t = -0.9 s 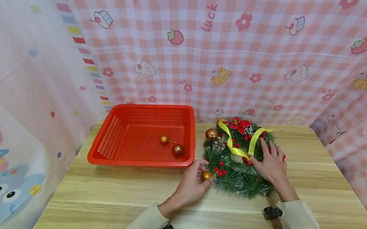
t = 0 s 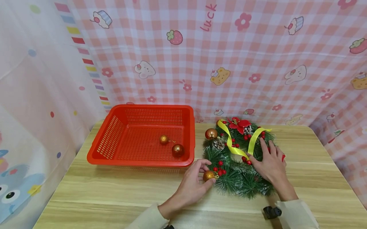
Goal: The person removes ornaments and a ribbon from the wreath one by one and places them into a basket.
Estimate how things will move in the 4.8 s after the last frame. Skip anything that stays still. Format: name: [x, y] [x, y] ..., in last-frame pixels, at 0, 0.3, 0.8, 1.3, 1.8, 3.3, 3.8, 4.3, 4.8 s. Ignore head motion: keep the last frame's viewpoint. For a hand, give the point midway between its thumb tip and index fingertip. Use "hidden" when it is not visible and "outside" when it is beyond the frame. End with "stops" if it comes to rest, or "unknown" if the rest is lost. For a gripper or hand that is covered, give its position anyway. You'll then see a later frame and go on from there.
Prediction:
small glittery gold ball ornament: [209, 176] [212, 175] [215, 180] [212, 179] [210, 170] [177, 145] [177, 146] [175, 146] hidden
left hand: [212, 170] [214, 169] [218, 174] [216, 173] [213, 164] [180, 140] [179, 141] [181, 140] [190, 138]

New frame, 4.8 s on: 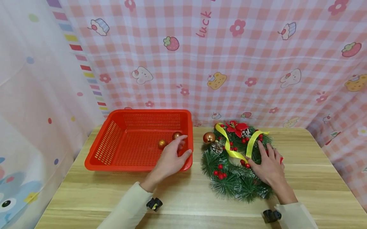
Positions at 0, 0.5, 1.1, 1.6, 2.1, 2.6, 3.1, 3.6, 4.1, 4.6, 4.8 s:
large shiny copper ball ornament: [209, 138] [209, 138] [209, 138] [209, 138] [209, 138] [209, 138] [209, 138] [209, 138] [216, 158] [224, 152] [222, 147]
left hand: [189, 142] [192, 142] [193, 142] [193, 142] [193, 141] [193, 142] [199, 143] [218, 150] [217, 152] [225, 147] [223, 142]
right hand: [248, 147] [248, 147] [247, 146] [257, 148] [252, 142] stops

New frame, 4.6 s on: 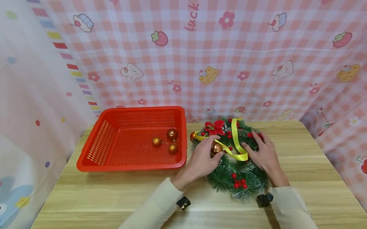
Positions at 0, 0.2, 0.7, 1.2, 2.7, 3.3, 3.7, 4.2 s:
large shiny copper ball ornament: [217, 148] [215, 144] [218, 141] [218, 142] [220, 135] [220, 134] [226, 136] [225, 136]
left hand: [219, 143] [217, 138] [219, 135] [220, 139] [223, 132] [221, 132] [227, 135] [226, 135]

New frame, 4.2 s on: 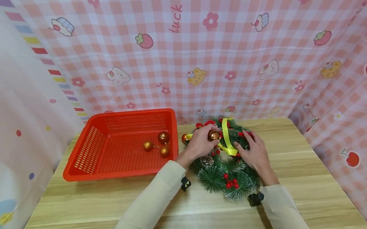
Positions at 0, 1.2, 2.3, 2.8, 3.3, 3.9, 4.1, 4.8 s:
large shiny copper ball ornament: [213, 137] [204, 134] [174, 138] [160, 138] [152, 140] [145, 144] [144, 144] [151, 148]
left hand: [217, 135] [208, 130] [182, 133] [170, 133] [161, 134] [155, 138] [154, 138] [161, 140]

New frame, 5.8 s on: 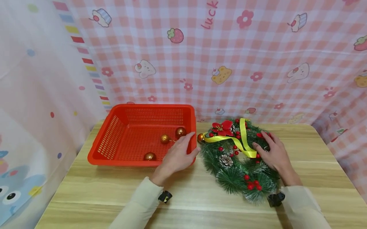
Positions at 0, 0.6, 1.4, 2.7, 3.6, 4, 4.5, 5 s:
left hand: [196, 138] [196, 138] [196, 138] [196, 138] [196, 139] [213, 147] [212, 150] [204, 149]
right hand: [254, 136] [259, 144] [254, 143] [252, 137] stops

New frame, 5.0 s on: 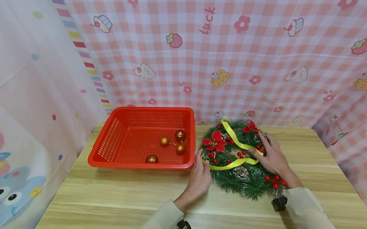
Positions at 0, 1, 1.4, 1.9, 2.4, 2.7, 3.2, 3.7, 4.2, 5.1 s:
small shiny gold ball ornament: hidden [204, 173] [206, 176] [208, 175] [206, 172] hidden hidden hidden [213, 165] [216, 175]
left hand: [203, 152] [205, 164] [208, 164] [210, 165] [210, 160] [209, 157] [210, 155] [213, 152] [217, 153] [217, 156]

